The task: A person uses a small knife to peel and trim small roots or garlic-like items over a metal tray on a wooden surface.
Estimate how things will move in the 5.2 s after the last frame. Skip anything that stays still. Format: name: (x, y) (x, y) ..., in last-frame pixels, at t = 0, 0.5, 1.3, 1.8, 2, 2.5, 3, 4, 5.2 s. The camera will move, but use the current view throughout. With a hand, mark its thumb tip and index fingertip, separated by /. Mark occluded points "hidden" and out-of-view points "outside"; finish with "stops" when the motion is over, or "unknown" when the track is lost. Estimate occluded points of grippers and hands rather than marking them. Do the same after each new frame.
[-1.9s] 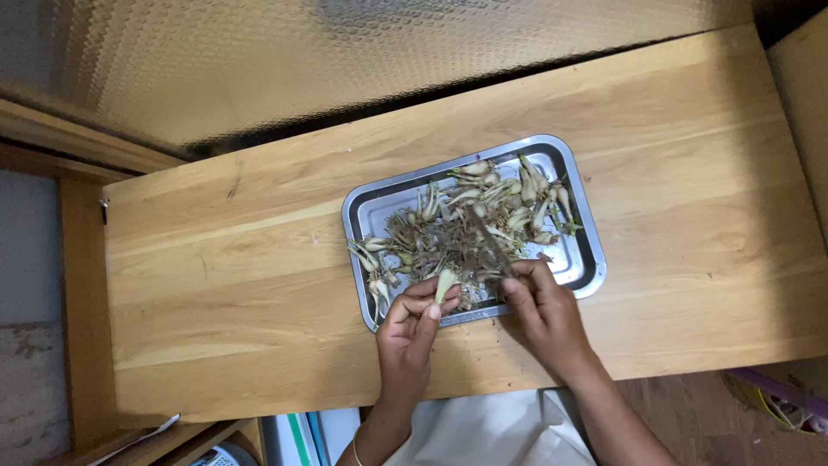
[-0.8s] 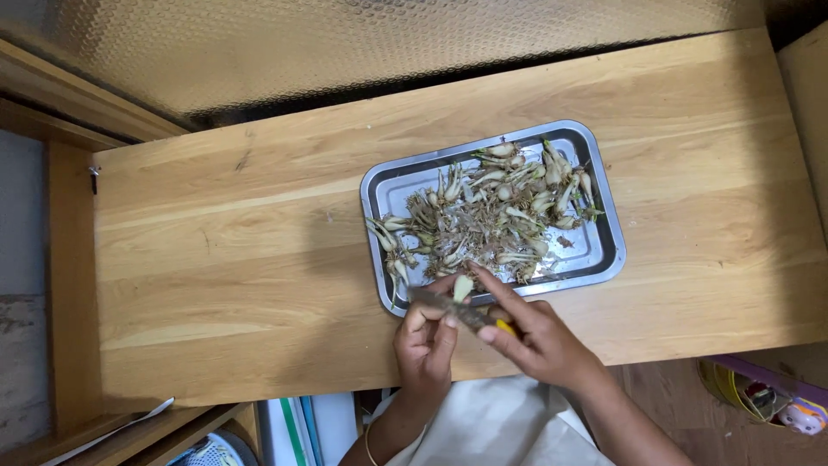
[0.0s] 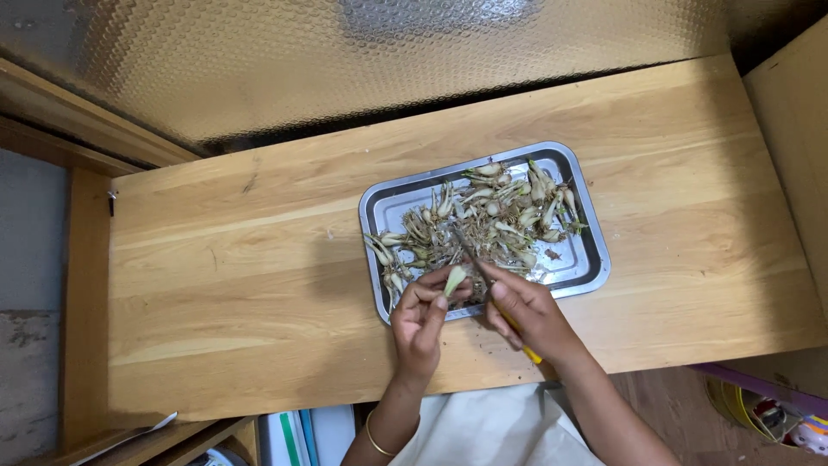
small knife with yellow handle: (493, 290) (476, 284) (484, 276) (479, 307) (474, 308) (473, 311) (483, 291) (472, 318) (472, 318)
left hand: (444, 297)/(446, 302) (437, 299)/(443, 297) (445, 306)/(450, 302) (440, 300)/(451, 293) (436, 309)/(443, 313) (428, 312)/(439, 320) (437, 311)/(451, 323) (436, 310)/(449, 301) (432, 316)/(447, 324)
right hand: (501, 290)/(475, 264) (481, 296)/(465, 261) (485, 280)/(471, 252) (479, 320)/(482, 254) (477, 313)/(465, 267) (478, 317)/(460, 276) (488, 304)/(469, 269) (475, 327)/(466, 266) (475, 327)/(465, 279)

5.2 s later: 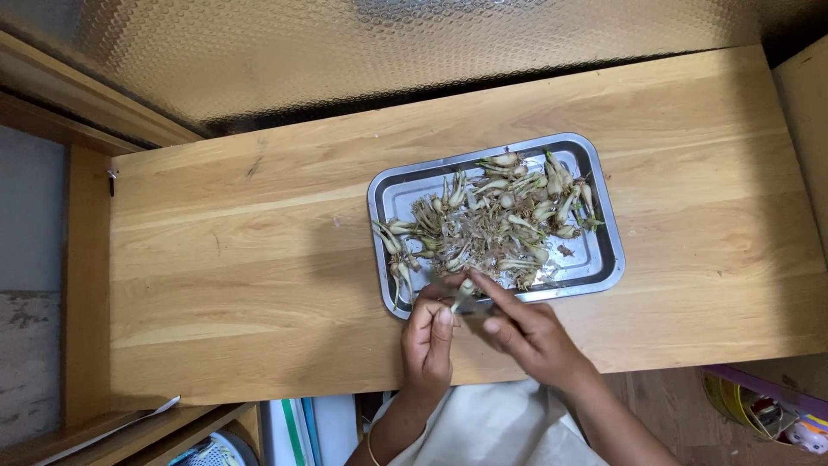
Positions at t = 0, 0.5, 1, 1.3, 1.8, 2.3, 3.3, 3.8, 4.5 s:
small knife with yellow handle: (484, 315) (504, 303) (494, 305) (505, 293) (484, 304) (510, 273) (497, 313) (497, 306) (485, 325)
small pale garlic-like bulb: (463, 293) (469, 301) (462, 297) (460, 290) (451, 298) (451, 280) (466, 291) (466, 297) (460, 291)
left hand: (445, 313)/(460, 321) (451, 320)/(458, 321) (464, 305)/(478, 290) (460, 300)/(469, 278) (460, 302)/(475, 307) (450, 292)/(453, 267) (452, 313)/(467, 285) (460, 314)/(472, 280) (450, 311)/(459, 274)
right hand: (487, 324)/(478, 274) (510, 320)/(487, 274) (501, 315)/(480, 284) (513, 313)/(493, 258) (490, 317)/(479, 276) (511, 270)/(501, 271) (498, 326)/(479, 269) (502, 317)/(480, 273) (488, 328)/(474, 273)

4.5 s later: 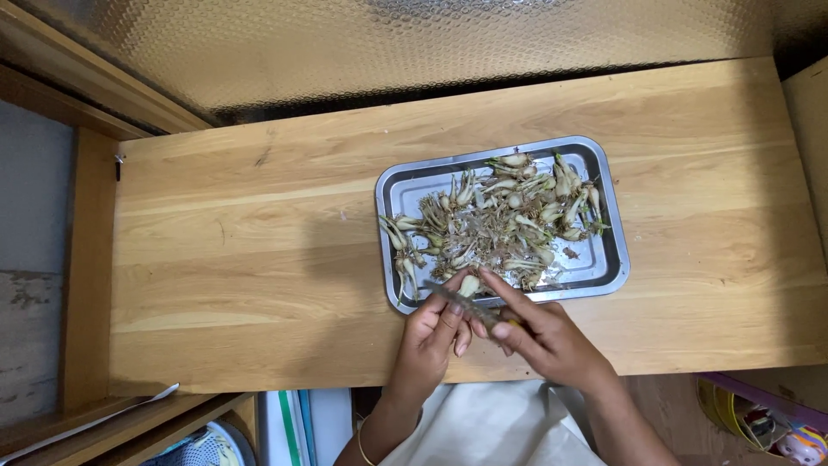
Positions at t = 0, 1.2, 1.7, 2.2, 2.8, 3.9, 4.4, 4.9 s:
small knife with yellow handle: (493, 322) (506, 310) (505, 328) (504, 329) (502, 305) (497, 305) (489, 307) (505, 305)
small pale garlic-like bulb: (468, 287) (468, 303) (472, 307) (470, 311) (474, 296) (463, 285) (471, 302) (472, 295)
left hand: (458, 307)/(468, 271) (464, 315)/(469, 297) (468, 320)/(465, 308) (469, 322)/(461, 313) (473, 307)/(469, 289) (458, 290)/(467, 278) (471, 312)/(476, 303) (467, 305)/(475, 301)
right hand: (496, 326)/(483, 270) (522, 322)/(489, 288) (516, 336)/(486, 291) (513, 339)/(486, 296) (512, 312)/(485, 282) (503, 311)/(483, 264) (495, 318)/(479, 281) (518, 308)/(482, 280)

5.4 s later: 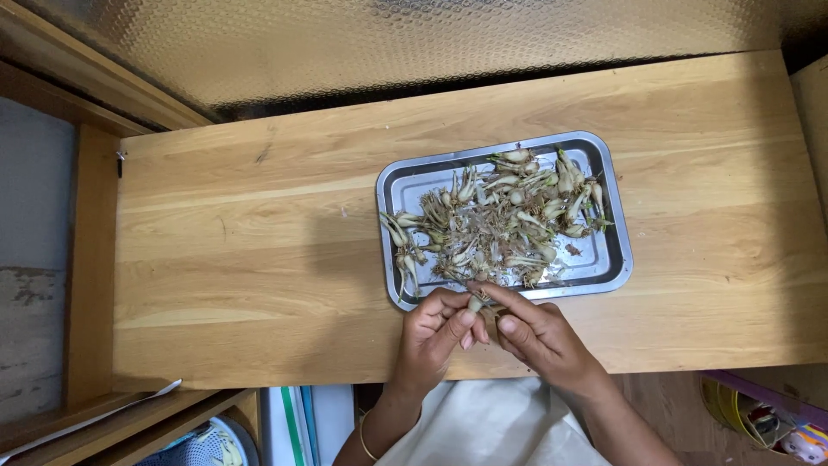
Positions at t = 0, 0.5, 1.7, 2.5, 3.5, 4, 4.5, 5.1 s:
small knife with yellow handle: (495, 312) (488, 297) (507, 303) (503, 330) (501, 281) (516, 280) (503, 285) (513, 276)
small pale garlic-like bulb: (475, 304) (483, 299) (473, 299) (475, 312) (468, 262) (480, 273) (483, 277) (470, 275)
left hand: (470, 316)/(476, 304) (479, 310)/(485, 304) (472, 306)/(476, 291) (468, 322)/(474, 307) (458, 266)/(461, 248) (472, 280)/(481, 267) (480, 286)/(487, 270) (468, 279)/(471, 265)
right hand: (501, 322)/(476, 282) (498, 306)/(485, 286) (520, 308)/(484, 283) (509, 337)/(479, 292) (510, 275)/(482, 242) (521, 284)/(484, 258) (510, 287)/(482, 267) (523, 281)/(488, 250)

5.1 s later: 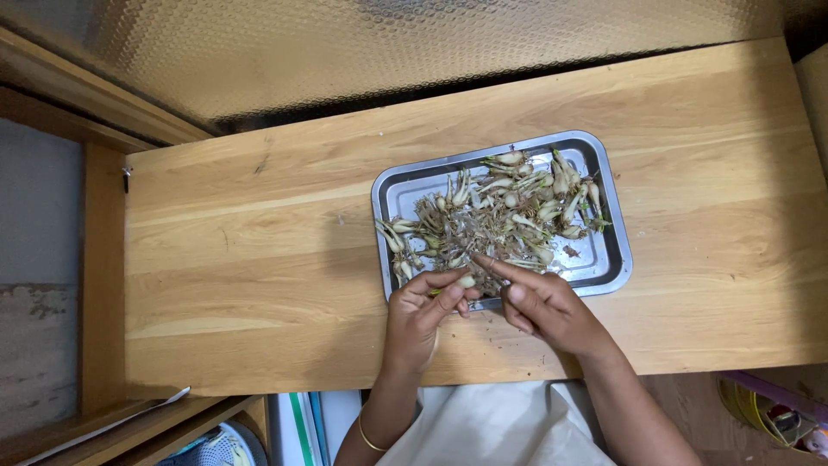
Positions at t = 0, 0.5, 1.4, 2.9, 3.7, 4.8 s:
small knife with yellow handle: (503, 283) (487, 301) (495, 296) (494, 263) (509, 254) (505, 290)
left hand: (461, 287)/(464, 272) (460, 290)/(461, 285) (458, 292)/(457, 278) (458, 288)/(446, 268) (447, 282)/(451, 262) (465, 307)/(462, 280)
right hand: (513, 289)/(478, 258) (497, 306)/(472, 266) (498, 301)/(472, 262) (501, 270)/(475, 250) (513, 267)/(514, 233) (509, 302)/(493, 245)

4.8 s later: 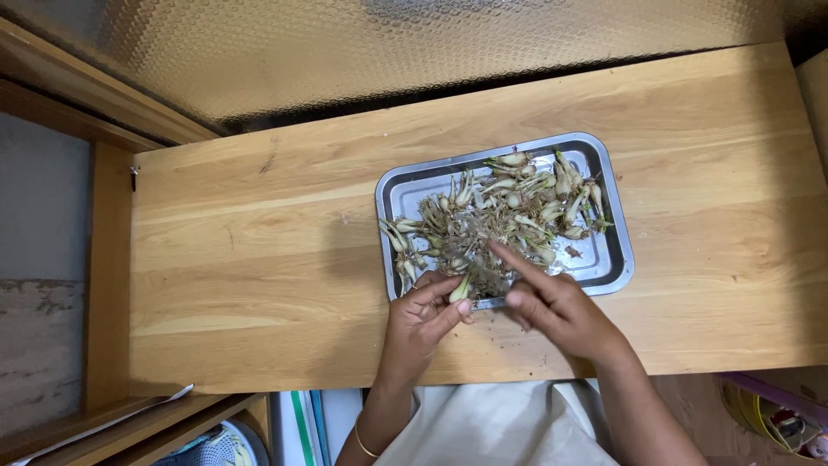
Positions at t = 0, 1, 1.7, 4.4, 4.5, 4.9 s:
small knife with yellow handle: (506, 287) (502, 299) (505, 366) (573, 284) (592, 300) (638, 294)
small pale garlic-like bulb: (461, 291) (467, 294) (413, 353) hidden hidden hidden
left hand: (466, 305)/(463, 278) (458, 299)/(473, 281) (414, 366)/(409, 346) unknown
right hand: (510, 298)/(495, 243) (511, 304)/(487, 269) (505, 375)/(519, 381) (561, 308)/(554, 317) (574, 319)/(567, 321) (611, 309)/(613, 308)

